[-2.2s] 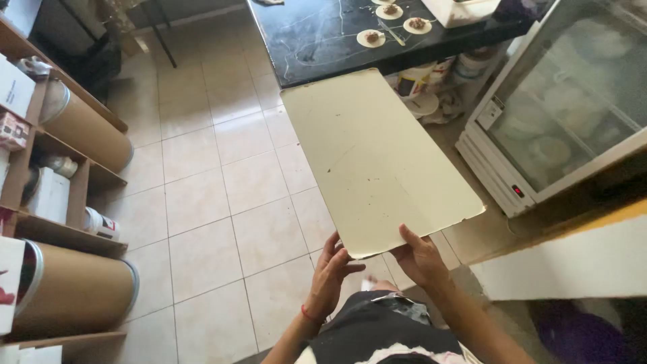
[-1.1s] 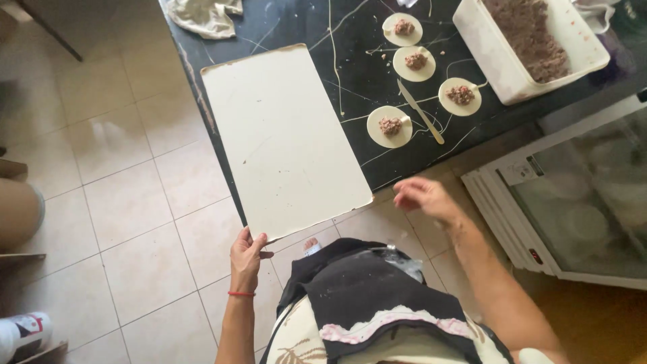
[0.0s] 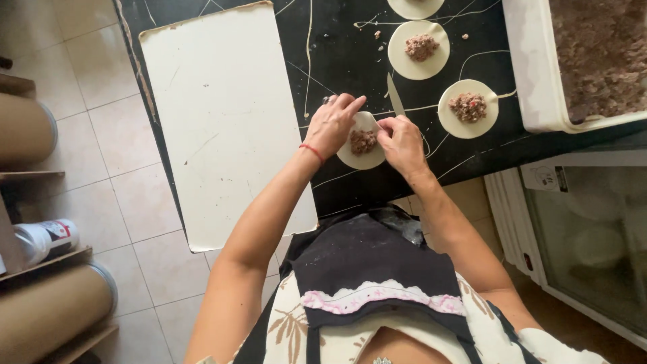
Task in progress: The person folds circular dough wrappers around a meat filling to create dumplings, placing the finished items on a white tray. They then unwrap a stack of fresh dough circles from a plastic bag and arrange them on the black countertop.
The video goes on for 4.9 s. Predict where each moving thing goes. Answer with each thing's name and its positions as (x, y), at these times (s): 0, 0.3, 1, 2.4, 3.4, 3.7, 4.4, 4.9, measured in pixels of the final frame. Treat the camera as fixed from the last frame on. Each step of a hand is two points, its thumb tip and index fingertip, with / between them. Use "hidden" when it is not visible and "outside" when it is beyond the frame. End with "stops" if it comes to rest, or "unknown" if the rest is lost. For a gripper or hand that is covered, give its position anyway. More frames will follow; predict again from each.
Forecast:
left hand: (352, 122)/(363, 100) (362, 115)/(356, 113) (355, 129)/(357, 118) (342, 153)/(345, 152) (352, 149)/(352, 147) (346, 144)/(352, 142) (344, 155)/(344, 139) (338, 156)/(344, 136)
right hand: (380, 132)/(376, 126) (377, 137)/(378, 122) (366, 140)/(357, 129) (363, 156)/(372, 149) (366, 163)/(375, 147) (380, 150)/(378, 147) (372, 145)/(389, 142) (358, 130)/(356, 119)

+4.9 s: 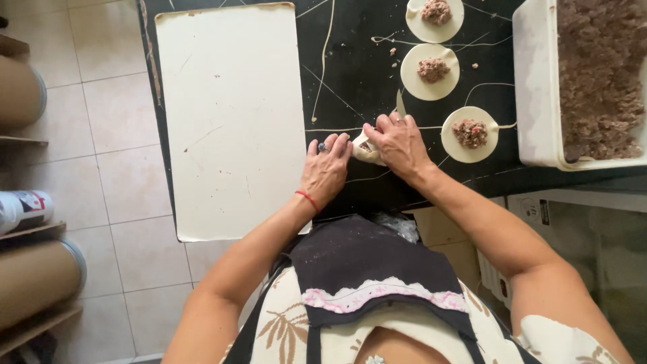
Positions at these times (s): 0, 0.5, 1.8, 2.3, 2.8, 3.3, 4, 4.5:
cream plastic knife: (400, 106) (400, 106) (400, 106) (401, 134) (394, 136) (370, 100) (365, 106) (365, 106)
dough wrapper with meat filling: (366, 148) (368, 149) (297, 209) (293, 217) (282, 218) stops
left hand: (342, 162)/(350, 143) (356, 147)/(358, 142) (282, 201)/(283, 203) (284, 238)/(282, 214) (378, 171)/(383, 155) (395, 127)/(390, 104) (456, 119)/(460, 110) (447, 112)/(443, 111)
right hand: (366, 140)/(365, 128) (370, 135)/(369, 131) (299, 226)/(286, 192) (380, 169)/(383, 146) (403, 166)/(399, 144) (499, 115)/(484, 103) (495, 127)/(485, 118) (489, 131)/(496, 127)

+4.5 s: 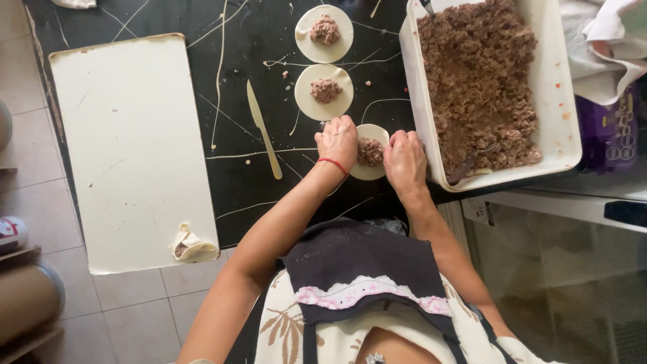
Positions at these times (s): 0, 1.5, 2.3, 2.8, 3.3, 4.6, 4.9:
left hand: (347, 132)/(346, 130) (365, 149)/(377, 130) (364, 169)/(363, 165) (355, 156)/(363, 157) (362, 157)/(360, 149) (349, 156)/(353, 150) (353, 146)/(355, 129)
right hand: (387, 149)/(392, 145) (368, 165)/(375, 148) (374, 171)/(376, 167) (389, 163)/(389, 153) (385, 157)/(393, 154) (368, 129)/(369, 128) (369, 128)/(370, 129)

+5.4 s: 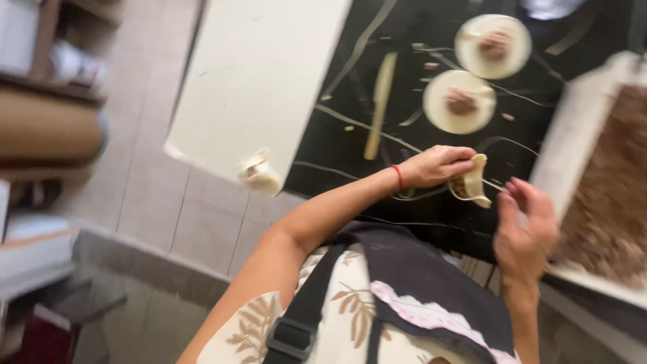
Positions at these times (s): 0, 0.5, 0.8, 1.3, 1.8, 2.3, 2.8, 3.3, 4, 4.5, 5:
dough wrapper with meat filling: (468, 182) (205, 151) (220, 153) stops
dough wrapper with meat filling: (459, 101) (459, 101) (459, 101) (459, 101) (464, 100) (468, 102) (465, 112) (420, 165) stops
left hand: (476, 166)/(475, 169) (197, 137)/(195, 147) (216, 133)/(209, 143) (420, 91)/(427, 76) (454, 69)/(454, 64) (459, 85)/(448, 74) (451, 97)/(451, 97) (418, 149)/(415, 148) (417, 161)/(434, 148) (421, 161)/(431, 146) (386, 180)/(404, 181)
right hand: (507, 193)/(516, 181) (394, 180)/(395, 171) (405, 155)/(415, 138) (491, 90)/(498, 84) (492, 92)/(497, 83) (486, 105)/(486, 93) (488, 119)/(479, 104) (439, 171)/(437, 153) (430, 172)/(424, 161) (426, 177)/(427, 169) (418, 179)/(423, 168)

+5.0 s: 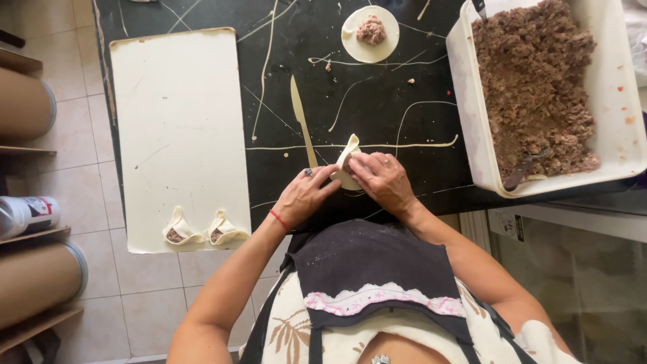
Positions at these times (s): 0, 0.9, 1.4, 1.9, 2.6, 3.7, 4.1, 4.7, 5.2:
dough wrapper with meat filling: (351, 163) (353, 165) (354, 162) (354, 157) (353, 158) (359, 164) (285, 178) (140, 232) (139, 227)
left hand: (328, 186)/(343, 179) (347, 197)/(345, 185) (350, 179)/(346, 172) (335, 159)/(340, 152) (340, 176)/(339, 157) (357, 160)/(356, 154) (269, 170)/(274, 160) (122, 227)/(137, 221) (105, 228)/(114, 214)
right hand: (350, 172)/(349, 161) (357, 186)/(361, 185) (365, 176)/(366, 171) (367, 164)/(368, 160) (365, 147)/(362, 139) (364, 152)/(358, 135) (333, 151)/(312, 155) (273, 187)/(271, 193) (347, 128)/(353, 100)

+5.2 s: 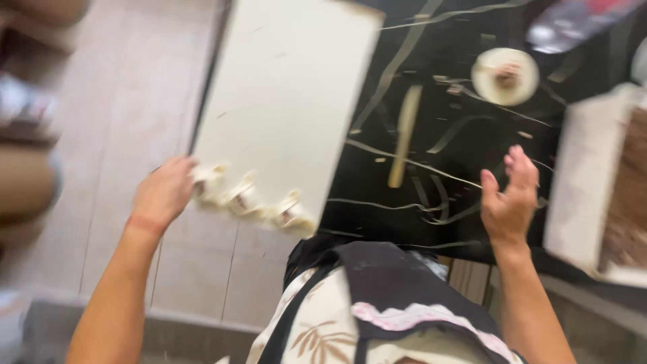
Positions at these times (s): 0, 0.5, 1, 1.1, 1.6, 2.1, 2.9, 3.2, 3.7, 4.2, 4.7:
dough wrapper with meat filling: (504, 77) (504, 77) (498, 76) (501, 74) (514, 73) (468, 170) (456, 187) stops
left hand: (187, 179)/(196, 166) (472, 63)/(469, 45) (501, 60)/(485, 50) (498, 56)/(481, 53) (510, 60)/(512, 58) (467, 159)/(466, 155) (459, 182)/(467, 167) (463, 181)/(471, 167) (459, 181)/(475, 167) (445, 199)/(449, 201) (442, 208)/(453, 202)
right hand: (489, 172)/(514, 150) (528, 76)/(532, 79) (519, 72)/(528, 68) (520, 73)/(525, 68) (537, 62)/(527, 58) (487, 171)/(476, 153) (467, 188)/(461, 174) (474, 197)/(467, 181) (461, 191)/(471, 184) (467, 206)/(482, 198) (463, 211)/(464, 207)

